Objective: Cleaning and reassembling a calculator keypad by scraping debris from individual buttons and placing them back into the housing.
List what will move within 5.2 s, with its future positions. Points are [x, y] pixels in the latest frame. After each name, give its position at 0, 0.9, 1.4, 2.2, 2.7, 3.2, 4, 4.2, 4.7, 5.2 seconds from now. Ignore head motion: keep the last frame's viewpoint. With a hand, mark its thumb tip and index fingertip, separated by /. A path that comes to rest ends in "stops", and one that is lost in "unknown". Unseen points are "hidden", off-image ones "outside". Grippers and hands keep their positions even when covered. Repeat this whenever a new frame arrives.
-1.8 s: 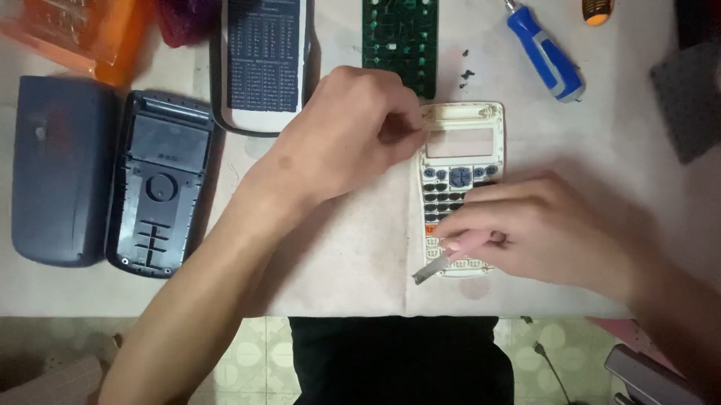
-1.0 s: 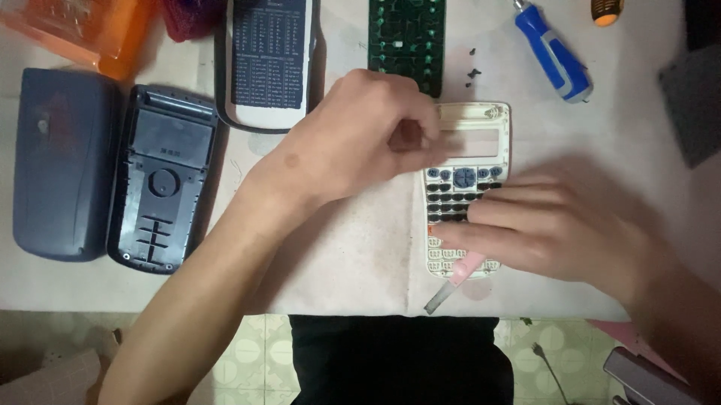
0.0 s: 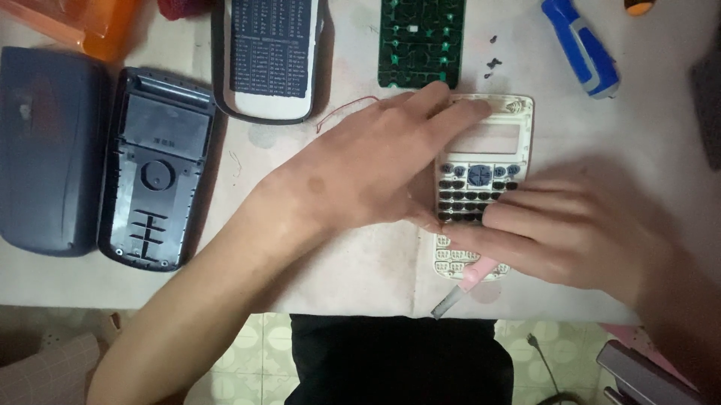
pink-handled craft knife: [473, 276] [471, 283] [478, 274] [484, 276] [627, 117] [607, 122] [558, 122] [538, 131] [517, 154] [518, 161]
white multiply key: hidden hidden hidden [445, 243] [531, 155] [530, 166] [511, 113] [500, 104] [506, 119] [505, 128]
left hand: [435, 234]/[493, 104] [437, 236]/[487, 110] [442, 213]/[503, 79] [471, 177]/[500, 63] [540, 201]/[545, 127] [552, 179]/[556, 147] [498, 137]/[520, 89] [487, 129]/[508, 81] [496, 143]/[518, 101] [499, 152]/[512, 114]
right hand: [466, 223]/[454, 225] [473, 227]/[453, 233] [459, 260]/[460, 240] [455, 261]/[464, 252] [556, 154]/[543, 150] [539, 160]/[532, 172] [585, 119]/[507, 138] [552, 142]/[497, 144] [541, 154]/[485, 171] [538, 165]/[480, 184]

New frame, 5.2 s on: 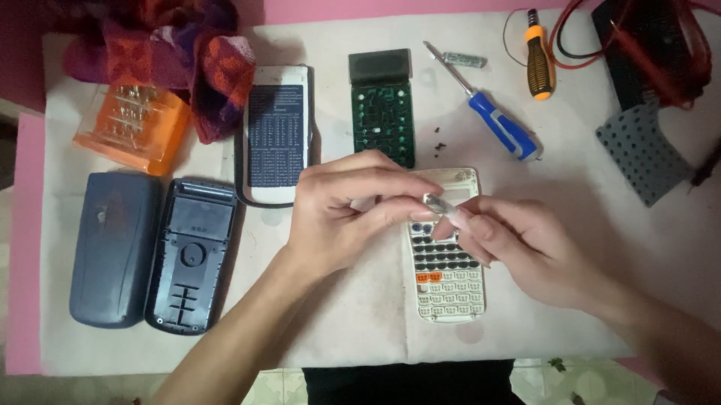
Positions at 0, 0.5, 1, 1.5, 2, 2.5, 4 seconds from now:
pink-handled craft knife: [461, 217] [519, 226] [493, 274] [482, 265] [472, 292] [450, 307] [455, 323]
white multiply key: [429, 199] [429, 208] [446, 236] [438, 241] [431, 269] [421, 289] [419, 289]
left hand: [429, 215]/[431, 190] [429, 221]/[427, 201] [445, 256]/[449, 244] [431, 247]/[441, 247] [424, 213]/[391, 240] [422, 195]/[415, 209] [422, 194]/[414, 207]
right hand: [472, 220]/[439, 237] [471, 245]/[481, 200] [451, 255]/[457, 232] [444, 239]/[448, 230] [431, 272]/[440, 259] [434, 294]/[437, 285] [435, 305]/[433, 297]

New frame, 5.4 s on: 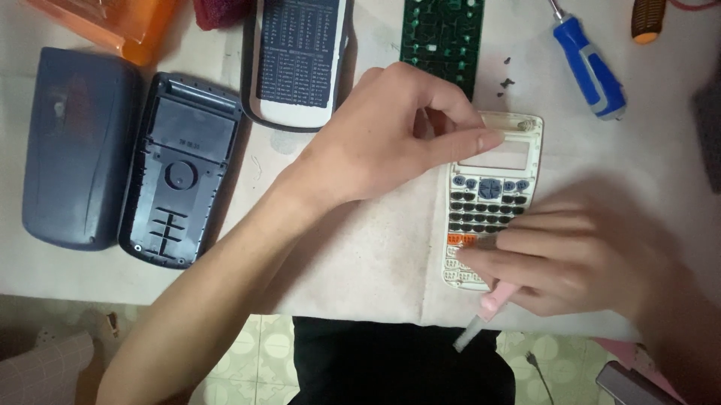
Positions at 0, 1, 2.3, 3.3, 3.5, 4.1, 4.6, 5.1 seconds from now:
pink-handled craft knife: [493, 303] [494, 295] [504, 293] [498, 297] [495, 296] [493, 289] [494, 282] [690, 237]
white plus key: [466, 251] [466, 251] [466, 251] [466, 251] [466, 251] [465, 249] [466, 251] [580, 265]
left hand: [498, 141]/[484, 154] [501, 140]/[479, 156] [498, 139]/[477, 155] [500, 139]/[478, 154] [498, 138]/[477, 153] [498, 141]/[480, 152] [500, 139]/[475, 155] [539, 161]/[555, 140]
right hand: [476, 263]/[470, 262] [477, 267]/[476, 267] [487, 266]/[488, 263] [495, 246]/[477, 252] [494, 259]/[469, 249] [478, 271]/[479, 250] [476, 271]/[483, 254] [594, 268]/[577, 259]

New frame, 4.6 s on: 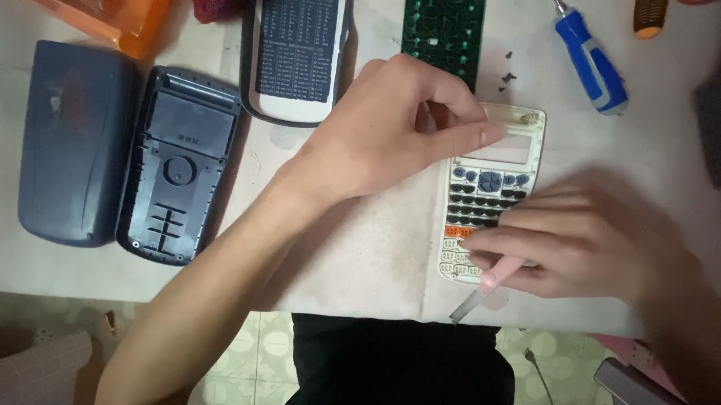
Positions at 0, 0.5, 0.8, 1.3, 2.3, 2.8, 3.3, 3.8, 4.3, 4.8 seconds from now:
pink-handled craft knife: [493, 278] [691, 231] [639, 132] [593, 133] [540, 171] [580, 149] [575, 262] [637, 148] [626, 147] [620, 220]
white plus key: [465, 246] [581, 260] [556, 168] [533, 168] [533, 147] [516, 130] [554, 152] [557, 165] [545, 182] [541, 189]
left hand: [500, 132]/[475, 150] [541, 154]/[557, 133] [559, 212]/[579, 144] [549, 176]/[569, 144] [528, 163]/[543, 126] [520, 147]/[525, 111] [547, 155]/[580, 126] [549, 169]/[587, 134] [553, 183]/[584, 148] [547, 184]/[553, 186]
right hand: [476, 267]/[483, 250] [595, 263]/[577, 254] [577, 166]/[568, 156] [535, 171]/[531, 161] [553, 169]/[532, 180] [596, 144]/[565, 176] [527, 209]/[555, 169] [577, 170]/[583, 201] [549, 196]/[550, 186] [525, 185]/[539, 170]

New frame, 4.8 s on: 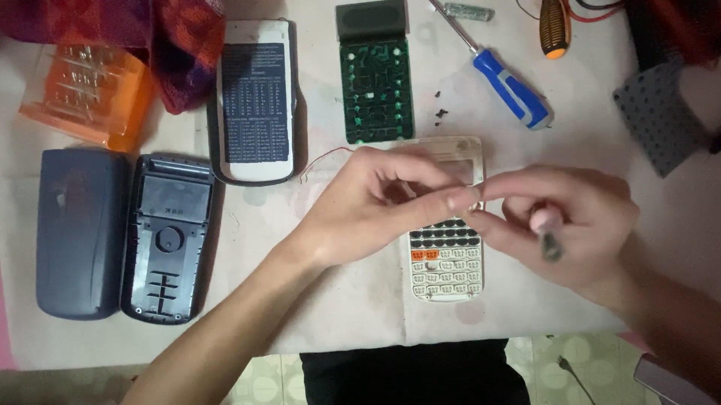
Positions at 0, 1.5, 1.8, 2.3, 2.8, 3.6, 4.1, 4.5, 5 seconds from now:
pink-handled craft knife: [546, 224] [481, 267] [460, 284] [465, 287] [465, 301] [474, 289] [483, 291] [578, 169] [535, 162]
white plus key: [474, 207] [433, 250] [428, 268] stops
white number key: [445, 266] hidden hidden hidden hidden [439, 265] [437, 270] [507, 230] [476, 207]
left hand: [464, 205]/[474, 205] [426, 167]/[434, 165] [422, 154]/[429, 150] [424, 156]/[430, 155] [424, 155]/[429, 155] [426, 155]/[429, 156] [427, 156]/[431, 154] [467, 246]/[469, 183] [472, 217]/[475, 184]
right hand: [465, 204]/[470, 190] [445, 269]/[441, 248] [439, 277]/[443, 266] [435, 277]/[444, 266] [438, 284]/[439, 276] [461, 259]/[453, 266] [447, 277]/[455, 272] [518, 225]/[498, 221] [490, 203]/[476, 207]

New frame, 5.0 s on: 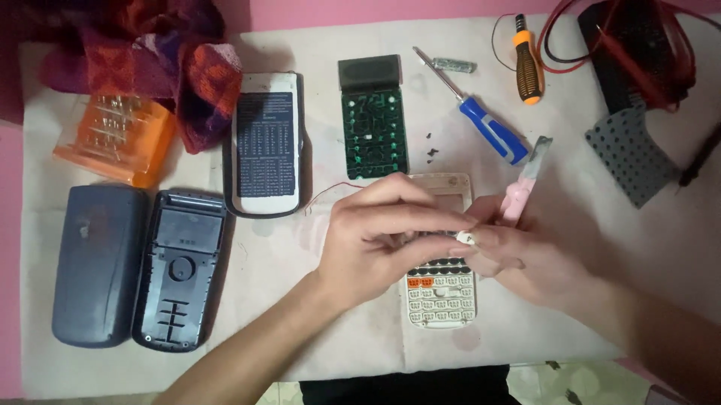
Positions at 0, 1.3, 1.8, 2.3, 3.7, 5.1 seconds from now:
pink-handled craft knife: [518, 197] [466, 233] [532, 236] [525, 209] [456, 305] [473, 303]
white number key: [465, 239] [442, 220] [425, 207] [460, 233] [437, 294] [446, 293]
left hand: [462, 248]/[463, 219] [439, 232]/[440, 207] [425, 217]/[432, 192] [449, 244]/[461, 217] [315, 168]/[319, 164] [452, 305]/[447, 161]
right hand: [480, 234]/[468, 238] [467, 225]/[480, 263] [484, 267]/[476, 222] [473, 236]/[447, 220] [447, 300]/[445, 291] [458, 297]/[459, 295]

